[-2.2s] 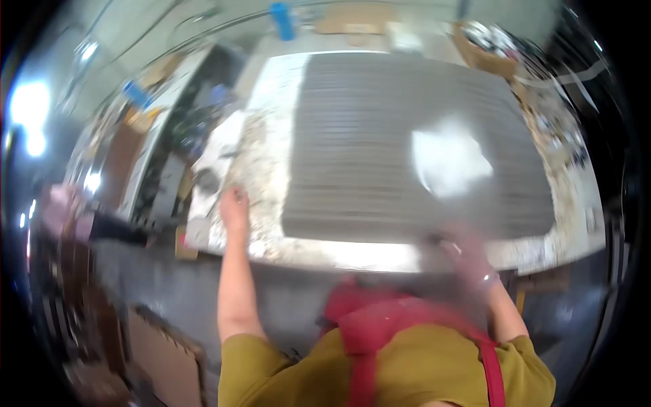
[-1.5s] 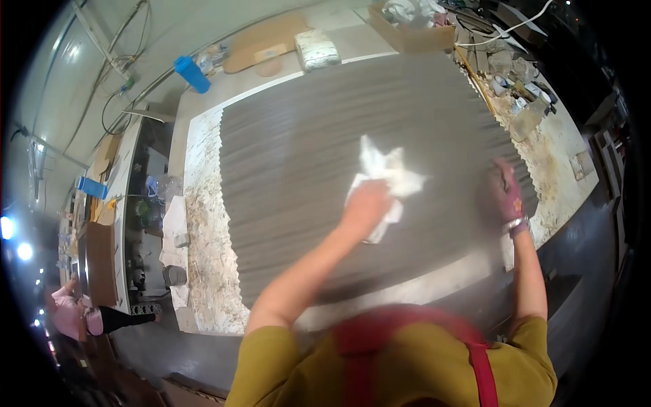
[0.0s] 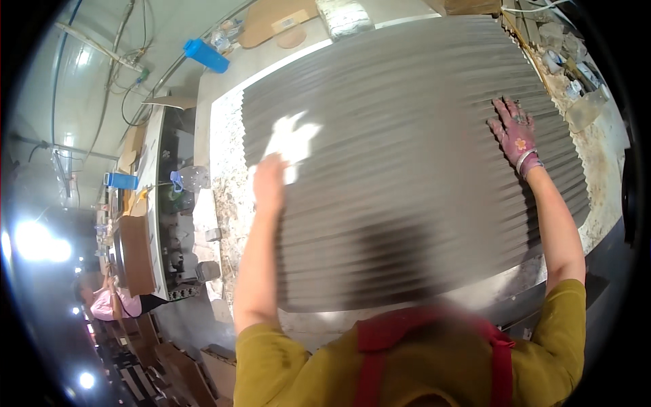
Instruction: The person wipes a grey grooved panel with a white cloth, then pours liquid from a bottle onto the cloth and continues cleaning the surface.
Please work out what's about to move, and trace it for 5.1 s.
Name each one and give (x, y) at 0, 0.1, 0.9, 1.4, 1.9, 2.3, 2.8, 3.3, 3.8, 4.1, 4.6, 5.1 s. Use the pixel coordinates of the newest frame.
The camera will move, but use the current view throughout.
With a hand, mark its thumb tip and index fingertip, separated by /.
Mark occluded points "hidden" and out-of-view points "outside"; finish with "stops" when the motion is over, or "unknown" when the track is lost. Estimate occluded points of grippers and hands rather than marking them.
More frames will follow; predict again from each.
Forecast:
white cloth: (289, 144) (260, 152) (291, 126) (258, 137) (283, 142) (250, 187) (373, 108) (272, 132) (256, 143) (259, 145) (243, 159) (234, 165)
left hand: (286, 165)/(283, 161) (254, 167)/(254, 168) (289, 144)/(281, 132) (258, 150)/(252, 141) (284, 152)/(276, 140) (248, 210)/(244, 201) (391, 130)/(385, 110) (271, 150)/(270, 140) (252, 158)/(248, 151) (252, 164)/(249, 153) (233, 174)/(235, 168) (223, 172)/(224, 165)
right hand: (494, 124)/(498, 102) (490, 123)/(494, 101) (473, 110)/(476, 89) (474, 109)/(477, 89) (475, 109)/(478, 88) (473, 108)/(474, 86) (478, 108)/(478, 86) (478, 110)/(478, 88) unknown

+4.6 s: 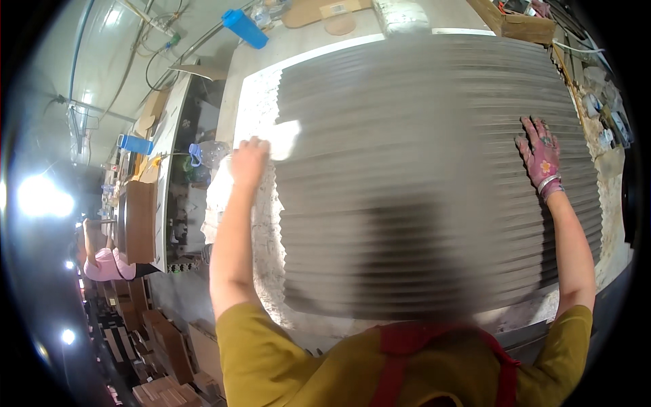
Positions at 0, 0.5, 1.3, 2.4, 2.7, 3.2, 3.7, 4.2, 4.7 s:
white cloth: (275, 139) (265, 145) (364, 141) (330, 41) (343, 62) (394, 46) (304, 39) (427, 42) (338, 83)
left hand: (262, 153)/(265, 147) (252, 150)/(254, 143) (363, 161)/(363, 147) (330, 53)/(323, 45) (352, 75)/(348, 62) (405, 57)/(399, 44) (311, 51)/(306, 48) (426, 45)/(425, 40) (317, 71)/(325, 65)

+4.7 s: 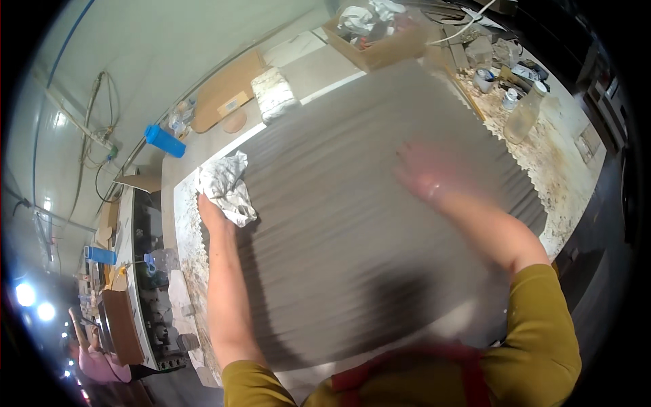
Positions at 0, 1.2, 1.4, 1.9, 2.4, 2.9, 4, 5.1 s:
white cloth: (228, 186) (372, 119) (363, 121) (248, 148) (240, 150) (347, 87) (324, 94) (370, 72)
left hand: (209, 183)/(216, 175) (375, 125)/(365, 104) (255, 162)/(241, 152) (240, 181)/(228, 174) (236, 184)/(224, 177) (238, 179)/(226, 174) (235, 183)/(223, 177) (229, 185)/(218, 179)
right hand: (397, 173)/(401, 150) (375, 143)/(387, 114) (352, 133)/(349, 114) (255, 147)/(256, 146) (238, 152)/(234, 146) (343, 87)/(347, 82) (321, 108)/(312, 103) (364, 75)/(361, 72)

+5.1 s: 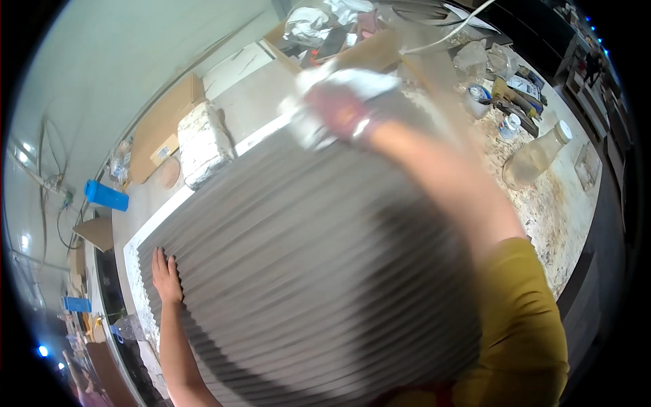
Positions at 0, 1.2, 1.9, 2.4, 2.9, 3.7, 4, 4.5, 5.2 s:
white cloth: (323, 102) (232, 206) (341, 103) (289, 206) (404, 282) (394, 283) (391, 298) (389, 303) (389, 303)
small grey sanding block: (162, 377) (162, 377) (162, 377) (162, 377) (162, 377) hidden hidden (223, 355) (291, 155)
left hand: (170, 259)/(159, 249) (171, 263)/(161, 253) (170, 262)/(160, 252) (173, 259)/(161, 251) (182, 248)/(169, 239) (166, 375)/(158, 363) (169, 371)/(169, 369) (215, 345)/(206, 325) (216, 321)/(199, 309)
right hand: (314, 108)/(311, 103) (235, 208)/(223, 195) (345, 107)/(335, 92) (307, 227)/(290, 225) (424, 300)/(413, 271) (404, 318)/(386, 299) (393, 329)/(379, 309) (268, 379)/(265, 337) (295, 163)/(295, 139)

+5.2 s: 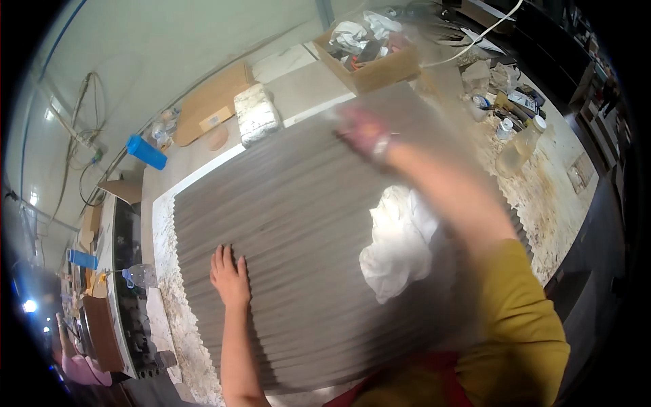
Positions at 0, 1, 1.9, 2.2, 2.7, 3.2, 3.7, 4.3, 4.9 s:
small grey sanding block: (339, 120) (391, 91) (257, 156) (321, 112) (365, 107) (318, 124) (368, 129) (430, 111) (450, 106)
right hand: (338, 128)/(340, 114) (383, 102)/(379, 96) (260, 159)/(263, 152) (322, 117)/(322, 111) (362, 111)/(364, 109) (325, 136)/(323, 123) (369, 130)/(369, 129) (426, 118)/(427, 116) (442, 112)/(446, 106)

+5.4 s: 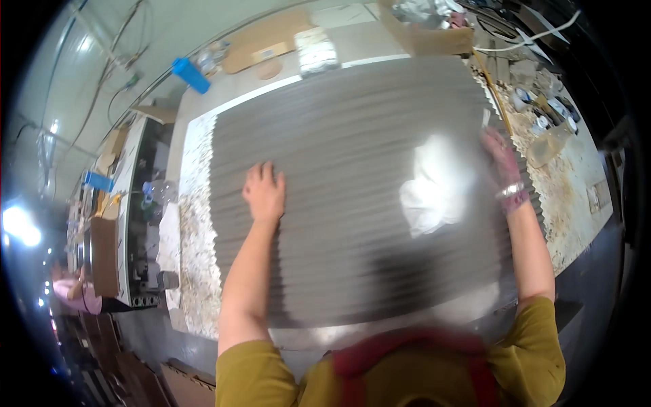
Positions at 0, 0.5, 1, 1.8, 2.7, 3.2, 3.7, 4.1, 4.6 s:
white cloth: (435, 187) (435, 187) (435, 187) (435, 187) (435, 187) (435, 187) (448, 177) (257, 159) (429, 82)
small grey sanding block: (486, 121) (355, 220) (286, 224) (251, 179) (206, 217) (207, 228) hidden hidden hidden
left hand: (281, 176)/(268, 164) (349, 237)/(347, 219) (283, 243)/(278, 231) (239, 264)/(219, 247) (230, 261)/(217, 242) (208, 245)/(202, 236) (174, 238)/(164, 233) (249, 188)/(240, 174) (241, 186)/(233, 171)
right hand: (483, 134)/(480, 125) (352, 230)/(357, 211) (296, 254)/(306, 218) (265, 187)/(251, 175) (216, 227)/(208, 208) (274, 236)/(272, 206) (451, 181)/(455, 166) (256, 195)/(253, 168) (427, 82)/(426, 83)

